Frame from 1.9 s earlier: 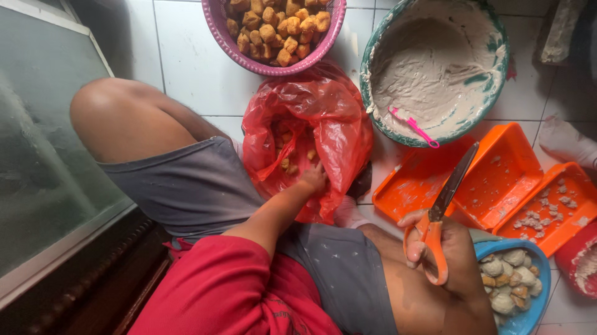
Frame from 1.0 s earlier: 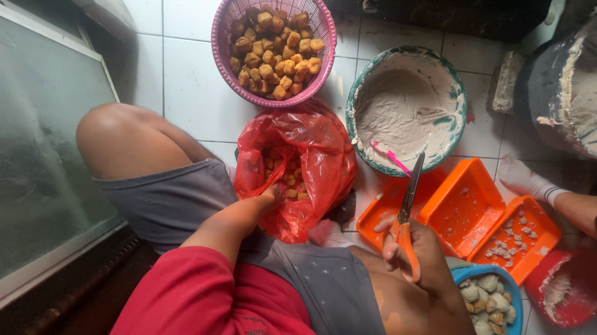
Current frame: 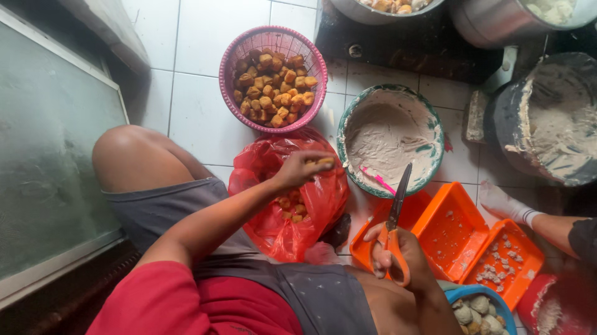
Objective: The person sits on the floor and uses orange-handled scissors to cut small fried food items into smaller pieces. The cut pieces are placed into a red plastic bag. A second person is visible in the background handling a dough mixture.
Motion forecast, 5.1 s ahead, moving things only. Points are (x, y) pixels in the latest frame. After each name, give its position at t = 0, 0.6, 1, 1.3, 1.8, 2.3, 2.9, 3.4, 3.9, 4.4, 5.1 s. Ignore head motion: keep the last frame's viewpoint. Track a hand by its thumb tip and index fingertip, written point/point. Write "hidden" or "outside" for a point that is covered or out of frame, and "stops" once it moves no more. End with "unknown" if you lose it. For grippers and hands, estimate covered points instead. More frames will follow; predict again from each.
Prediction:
orange-handled scissors: (392, 224) (382, 250) (382, 239) (399, 218) (406, 225) (420, 220) (399, 252) (397, 255) (378, 248) (375, 230) (395, 219)
handful of fried tofu cubes: (323, 163) (375, 196) (361, 195) (352, 198) (373, 254) (391, 219) (398, 174) (390, 197) (373, 206) (334, 183) (363, 178)
left hand: (329, 169)/(333, 160) (381, 201)/(382, 196) (360, 190)/(365, 183) (360, 169)/(369, 169) (372, 210)/(385, 226) (388, 219)/(389, 222) (391, 176)/(390, 185) (386, 196)/(397, 191) (374, 205)/(371, 205) (335, 136)/(347, 133) (367, 186)/(374, 182)
right hand: (384, 255)/(367, 239) (405, 292)/(351, 262) (372, 272)/(366, 257) (372, 240)/(373, 231) (377, 231)/(382, 229) (395, 224)/(405, 216) (428, 304)/(362, 260) (423, 308)/(361, 261) (364, 286)/(369, 267) (355, 249)/(361, 238) (379, 244)/(371, 232)

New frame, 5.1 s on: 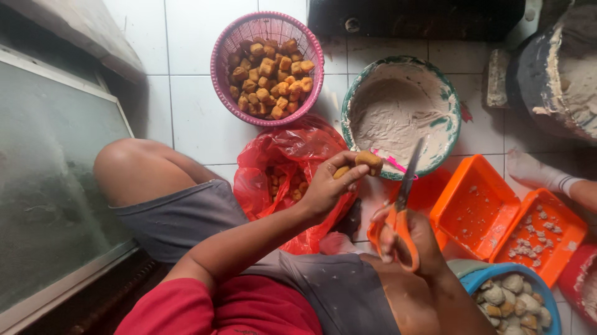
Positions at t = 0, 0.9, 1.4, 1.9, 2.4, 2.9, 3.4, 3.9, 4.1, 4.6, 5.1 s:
orange-handled scissors: (400, 205) (382, 226) (377, 229) (378, 238) (410, 219) (418, 229) (413, 223) (399, 223) (388, 225) (381, 233) (401, 216)
handful of fried tofu cubes: (361, 166) (367, 186) (359, 163) (375, 192) (305, 111) hidden hidden hidden hidden hidden hidden
handful of fried tofu cubes: hidden hidden hidden hidden hidden hidden hidden hidden (329, 164) (367, 182) (330, 155)
left hand: (366, 173)/(374, 168) (363, 180)/(366, 176) (351, 158)/(369, 145) (373, 193)/(382, 182) (320, 134)/(310, 111) (311, 204)/(315, 185) (297, 197)/(299, 194) (305, 202)/(303, 195) (336, 169)/(339, 168) (372, 187)/(375, 178) (342, 151)/(342, 136)
right hand: (385, 233)/(377, 220) (372, 258)/(370, 244) (380, 262)/(358, 248) (393, 284)/(357, 258) (389, 248)/(386, 235) (398, 258)/(394, 244) (394, 252)/(392, 239) (383, 252)/(381, 240) (381, 262)/(363, 239) (390, 276)/(358, 249) (382, 238)/(381, 228)

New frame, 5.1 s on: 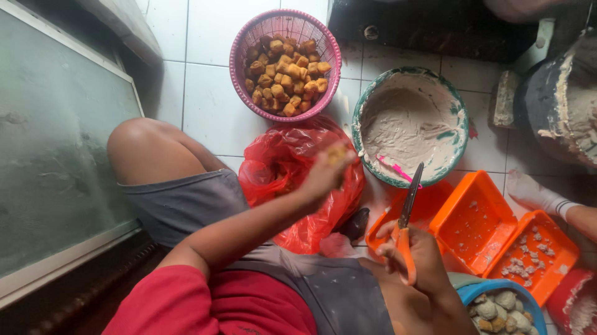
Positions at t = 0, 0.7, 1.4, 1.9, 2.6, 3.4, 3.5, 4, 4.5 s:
orange-handled scissors: (403, 222) (417, 216) (385, 249) (381, 233) (396, 217) (405, 231) (393, 244) (385, 243) (397, 228)
handful of fried tofu cubes: (337, 154) (366, 182) (372, 201) (366, 194) (373, 203) (370, 166) (371, 159) (376, 203) (359, 178)
left hand: (351, 152)/(351, 137) (373, 190)/(382, 182) (381, 212)/(384, 203) (373, 199)/(379, 197) (376, 191)/(390, 193) (371, 166)/(382, 166) (368, 160)/(381, 157) (387, 206)/(392, 206) (360, 170)/(367, 168)
right hand: (382, 243)/(381, 233) (396, 243)/(388, 230) (383, 291)/(361, 265) (368, 261)/(368, 249) (372, 237)/(377, 232) (398, 266)/(377, 237) (409, 287)/(364, 253) (379, 292)/(362, 257) (378, 255)/(379, 245)

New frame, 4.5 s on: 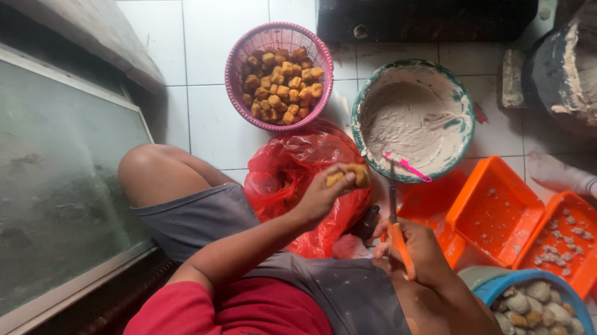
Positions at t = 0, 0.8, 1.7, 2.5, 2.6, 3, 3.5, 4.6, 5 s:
orange-handled scissors: (393, 219) (371, 236) (375, 231) (405, 239) (402, 238) (400, 239) (375, 247) (378, 244) (383, 227)
handful of fried tofu cubes: (348, 175) (353, 160) (360, 185) hidden hidden hidden hidden hidden hidden
handful of fried tofu cubes: hidden hidden hidden hidden hidden hidden (343, 170) (362, 209) (305, 147)
left hand: (347, 167)/(354, 164) (344, 159)/(358, 151) (356, 194)/(360, 189) (301, 205)/(307, 196) (297, 195)/(305, 185) (296, 203)/(302, 192) (335, 170)/(348, 173) (353, 210)/(370, 205) (314, 124)/(328, 123)
right hand: (377, 248)/(377, 237) (391, 275)/(353, 256) (370, 260)/(364, 252) (390, 270)/(385, 257) (388, 272)/(383, 257) (385, 268)/(382, 258) (377, 288)/(370, 281) (370, 280)/(367, 265) (369, 258)/(368, 250)

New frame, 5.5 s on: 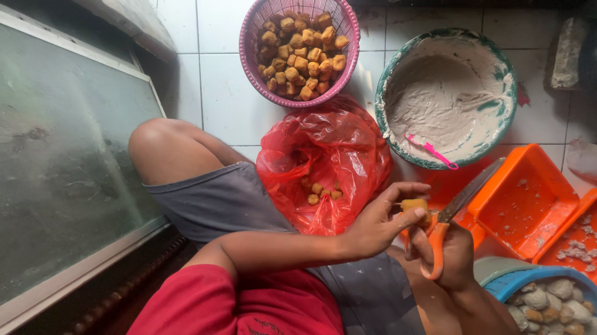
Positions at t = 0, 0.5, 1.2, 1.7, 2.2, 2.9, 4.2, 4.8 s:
orange-handled scissors: (444, 217) (403, 245) (408, 227) (418, 217) (424, 221) (413, 224) (418, 253) (409, 249)
handful of fried tofu cubes: (415, 209) (394, 160) (404, 191) (369, 167) hidden hidden hidden hidden
handful of fried tofu cubes: hidden hidden hidden hidden hidden hidden (387, 164) (388, 202)
left hand: (414, 208)/(425, 195) (389, 162)/(395, 138) (408, 207)/(417, 187) (367, 160)/(368, 155) (321, 183)/(328, 183) (313, 168)/(319, 160) (394, 177)/(410, 143) (398, 211)/(401, 196)
right hand: (414, 230)/(412, 225) (432, 300)/(376, 263) (391, 255)/(395, 241) (397, 248)/(400, 238) (403, 253)/(402, 240) (393, 252)/(396, 240) (444, 298)/(387, 271) (400, 299)/(389, 263)

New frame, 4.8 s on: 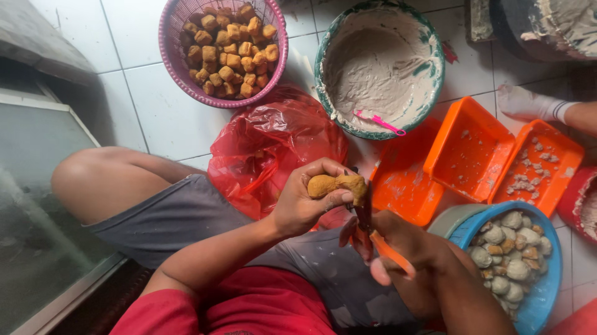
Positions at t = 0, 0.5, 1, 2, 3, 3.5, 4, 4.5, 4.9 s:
orange-handled scissors: (367, 226) (366, 204) (373, 193) (370, 207) (358, 207) (410, 187) (398, 193) (374, 209) (354, 220)
handful of fried tofu cubes: (337, 186) (335, 176) (302, 144) (321, 139) (348, 181) hidden hidden hidden hidden
handful of fried tofu cubes: hidden hidden hidden hidden hidden hidden hidden (306, 158) (322, 136)
left hand: (347, 193)/(348, 178) (344, 180)/(350, 170) (301, 125)/(307, 111) (313, 141)/(329, 117) (347, 188)/(348, 147) (289, 158)/(290, 156) (286, 189)/(283, 186) (311, 151)/(312, 166) (296, 124)/(336, 138)
right hand: (366, 276)/(353, 243) (356, 229)/(361, 209) (359, 215)/(360, 207) (377, 242)/(349, 226) (350, 243)/(352, 226) (389, 213)/(384, 199) (379, 220)/(376, 209) (380, 257)/(353, 228) (383, 261)/(335, 239)

